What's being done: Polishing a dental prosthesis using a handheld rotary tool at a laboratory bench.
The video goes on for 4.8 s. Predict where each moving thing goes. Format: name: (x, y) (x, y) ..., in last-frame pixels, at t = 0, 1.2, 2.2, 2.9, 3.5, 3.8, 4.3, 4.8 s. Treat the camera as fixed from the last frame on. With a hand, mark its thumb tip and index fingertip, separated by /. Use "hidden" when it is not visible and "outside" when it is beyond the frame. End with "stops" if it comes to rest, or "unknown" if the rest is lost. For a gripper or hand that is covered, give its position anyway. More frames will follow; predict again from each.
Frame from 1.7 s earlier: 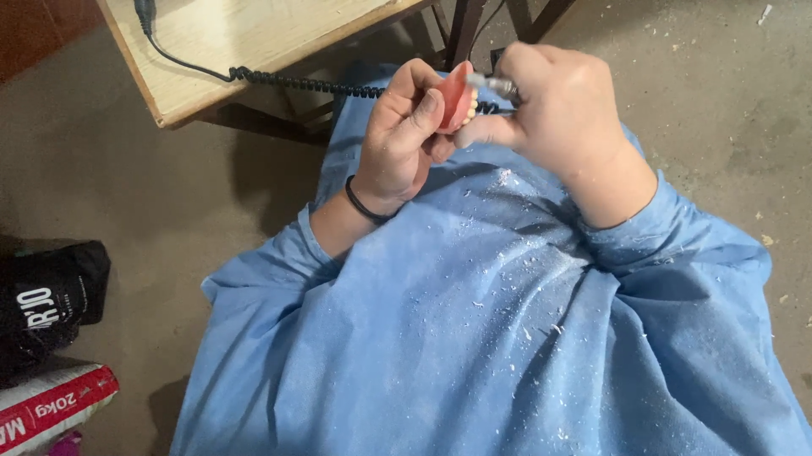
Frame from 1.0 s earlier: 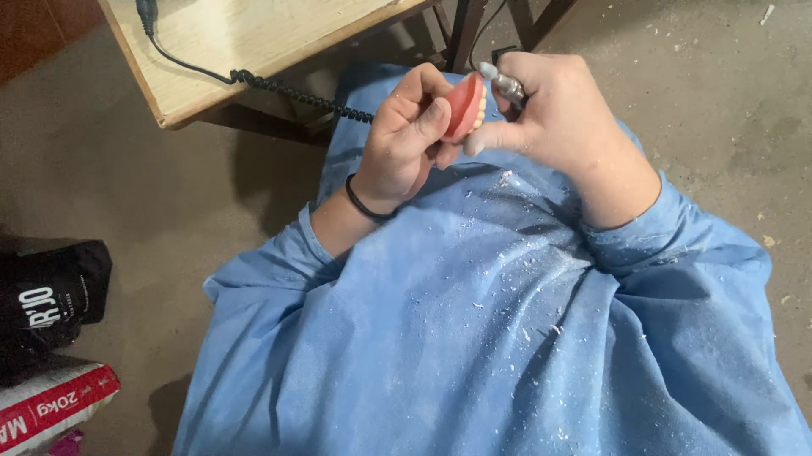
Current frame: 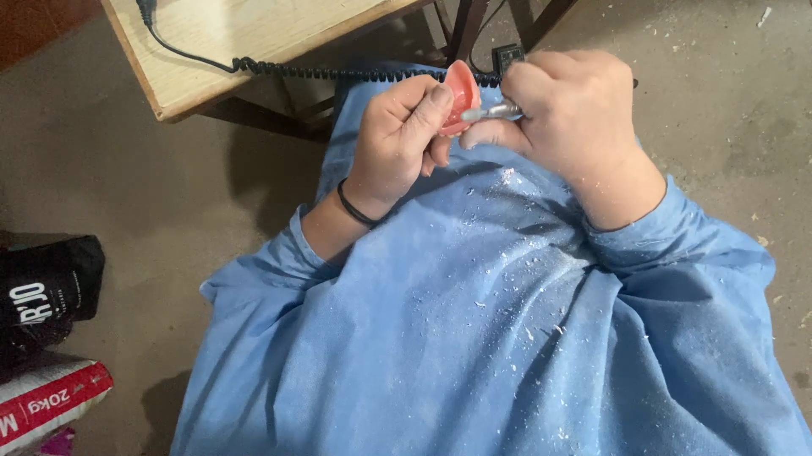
rotary handpiece with coiled cord: (505, 110) (510, 92) (508, 107) (509, 119) (512, 102) (514, 98) (504, 118) (539, 116)
left hand: (446, 90)/(454, 130) (442, 87)/(457, 125) (447, 93)/(453, 130) (451, 93)/(453, 136) (445, 96)/(461, 132) (448, 99)/(459, 134) (448, 89)/(445, 131) (445, 107)/(455, 85)
right hand: (458, 144)/(539, 109) (461, 146)/(532, 96) (461, 147)/(542, 108) (466, 147)/(535, 110) (462, 154)/(525, 106) (465, 157)/(537, 103) (461, 148)/(530, 112) (474, 123)/(494, 89)

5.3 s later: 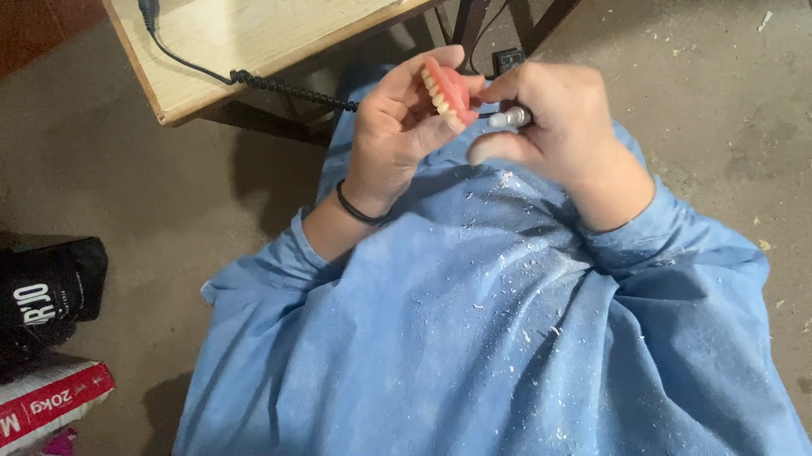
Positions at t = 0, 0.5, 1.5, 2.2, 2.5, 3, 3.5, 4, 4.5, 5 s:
pink upper denture: (449, 94) (463, 121) (463, 117) (461, 110) (460, 107) (464, 114) (467, 118) stops
rotary handpiece with coiled cord: (518, 117) (511, 110) (508, 105) (509, 112) (508, 103) (510, 116) (512, 96) (514, 100) (513, 117) (514, 97)
left hand: (463, 118)/(458, 54) (475, 159)/(476, 86) (472, 148)/(478, 83) (472, 142)/(474, 84) (471, 137)/(470, 78) (470, 137)/(481, 82) (472, 157)/(480, 69) (473, 161)/(479, 78) (477, 162)/(488, 88) (473, 158)/(485, 78)
right hand: (467, 162)/(495, 100) (476, 178)/(530, 104) (476, 175)/(527, 102) (475, 165)/(528, 104) (472, 157)/(535, 102) (484, 165)/(520, 111) (472, 172)/(537, 97) (470, 176)/(539, 101) (472, 177)/(543, 112) (469, 171)/(541, 98)

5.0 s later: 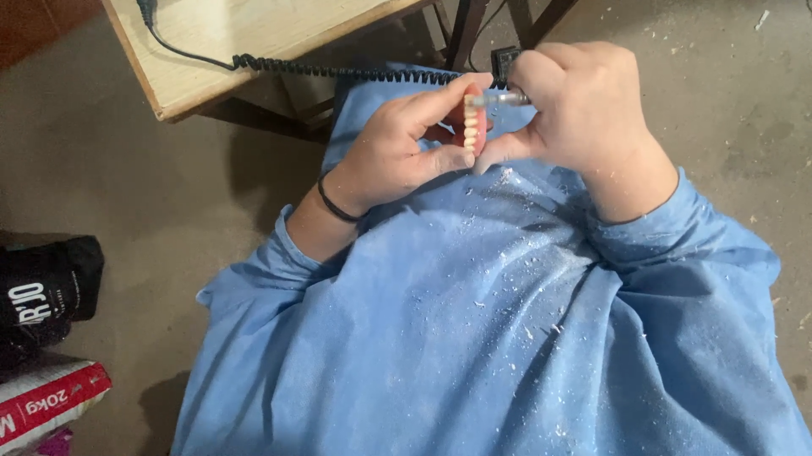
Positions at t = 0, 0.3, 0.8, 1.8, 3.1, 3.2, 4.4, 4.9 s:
pink upper denture: (472, 123) (472, 121) (478, 121) (477, 132) (481, 134) (484, 129) (481, 150) (464, 139)
rotary handpiece with coiled cord: (515, 98) (514, 101) (520, 121) (529, 104) (534, 110) (522, 126) (537, 128) (535, 125)
left hand: (476, 158)/(487, 78) (481, 156)/(491, 81) (479, 155)/(496, 96) (472, 161)/(487, 113) (479, 163)/(501, 104) (479, 151)/(496, 103) (468, 178)/(484, 147) (459, 164)/(464, 143)
right hand: (470, 171)/(542, 99) (474, 174)/(538, 101) (489, 161)/(528, 115) (476, 171)/(548, 105) (482, 155)/(542, 107) (481, 154)/(529, 120) (492, 185)/(536, 127) (486, 171)/(506, 135)

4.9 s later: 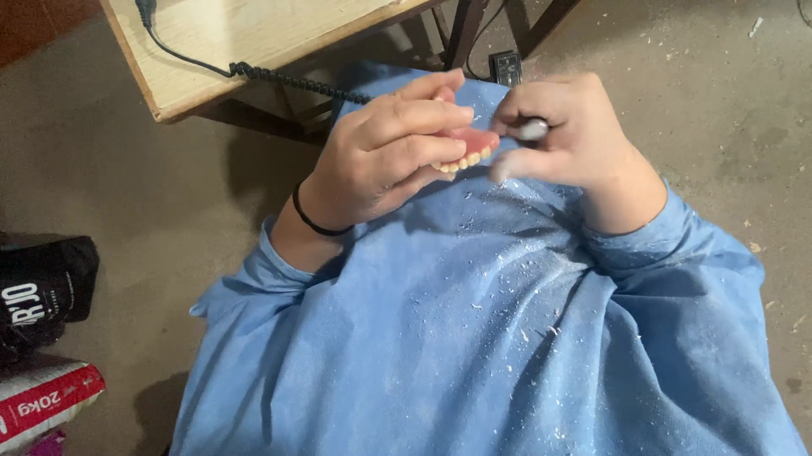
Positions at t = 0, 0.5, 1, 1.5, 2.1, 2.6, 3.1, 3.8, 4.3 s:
pink upper denture: (464, 143) (458, 112) (447, 133) (448, 135) (449, 138) (445, 134) stops
rotary handpiece with coiled cord: (534, 129) (549, 127) (512, 125) (506, 142) (501, 127) (499, 114) (494, 127) (494, 127) (495, 120)
left hand: (460, 168)/(465, 147) (483, 142)/(441, 57) (463, 141)/(466, 84) (473, 143)/(472, 86) (460, 143)/(474, 89) (460, 151)/(468, 84) (456, 154)/(468, 90) (455, 152)/(469, 91) (454, 148)/(468, 84)
right hand: (486, 174)/(506, 138) (484, 140)/(488, 131) (468, 169)/(528, 125) (468, 179)/(531, 130) (458, 169)/(528, 127) (461, 169)/(526, 110) (450, 174)/(520, 127) (450, 174)/(518, 124) (453, 170)/(526, 123)

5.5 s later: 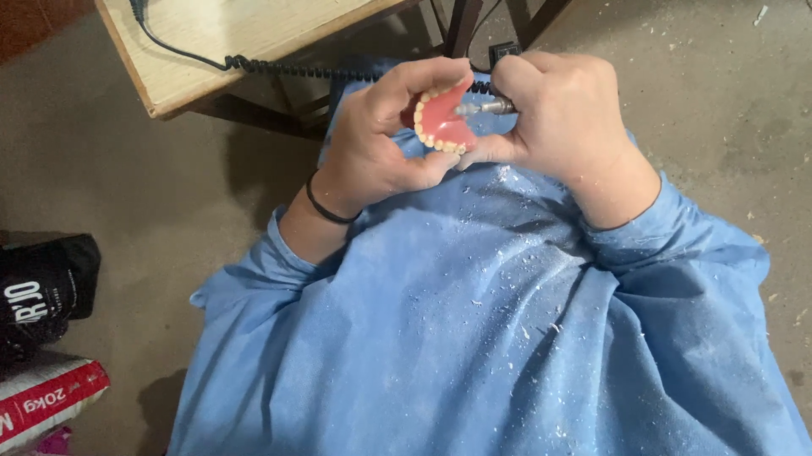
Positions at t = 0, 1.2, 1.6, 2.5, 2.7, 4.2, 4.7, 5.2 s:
rotary handpiece with coiled cord: (502, 106) (507, 128) (511, 130) (513, 136) (511, 111) (495, 125) (496, 123) (509, 125)
left hand: (466, 148)/(460, 70) (463, 144)/(461, 62) (467, 142)/(461, 59) (473, 153)/(464, 79) (469, 147)/(471, 82) (459, 141)/(474, 80) (468, 142)/(471, 75) (475, 150)/(433, 70)
right hand: (456, 163)/(528, 108) (463, 153)/(532, 119) (475, 155)/(539, 121) (481, 157)/(535, 122) (463, 155)/(524, 106) (455, 154)/(512, 116) (457, 151)/(518, 116) (484, 149)/(523, 109)

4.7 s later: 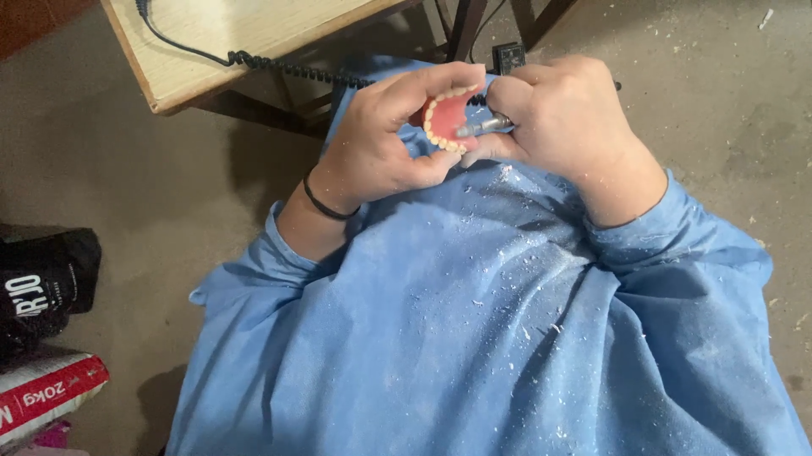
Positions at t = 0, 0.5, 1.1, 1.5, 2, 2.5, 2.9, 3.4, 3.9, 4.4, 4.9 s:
pink upper denture: (447, 119) (446, 111) (459, 116) (466, 119) (468, 121) (457, 124) (457, 121) (458, 124) (462, 135) (454, 120) (459, 126)
rotary handpiece with coiled cord: (500, 123) (513, 125) (526, 120) (527, 131) (516, 142) (524, 136) (526, 133) (522, 132) (514, 123) (518, 130) (516, 103)
left hand: (472, 142)/(476, 74) (479, 150)/(439, 69) (476, 163)/(451, 76) (484, 166)/(458, 79) (487, 170)/(456, 80) (484, 168)/(455, 81) (491, 165)/(459, 84) (489, 161)/(469, 80) (475, 162)/(491, 91) (476, 154)/(480, 80) (476, 166)/(475, 85)
right hand: (460, 150)/(522, 116) (488, 149)/(528, 109) (495, 160)/(529, 109) (500, 158)/(526, 115) (494, 165)/(521, 139) (509, 161)/(536, 118) (505, 161)/(555, 116) (494, 163)/(550, 118) (482, 180)/(533, 113) (484, 168)/(538, 123) (470, 138)/(545, 103)

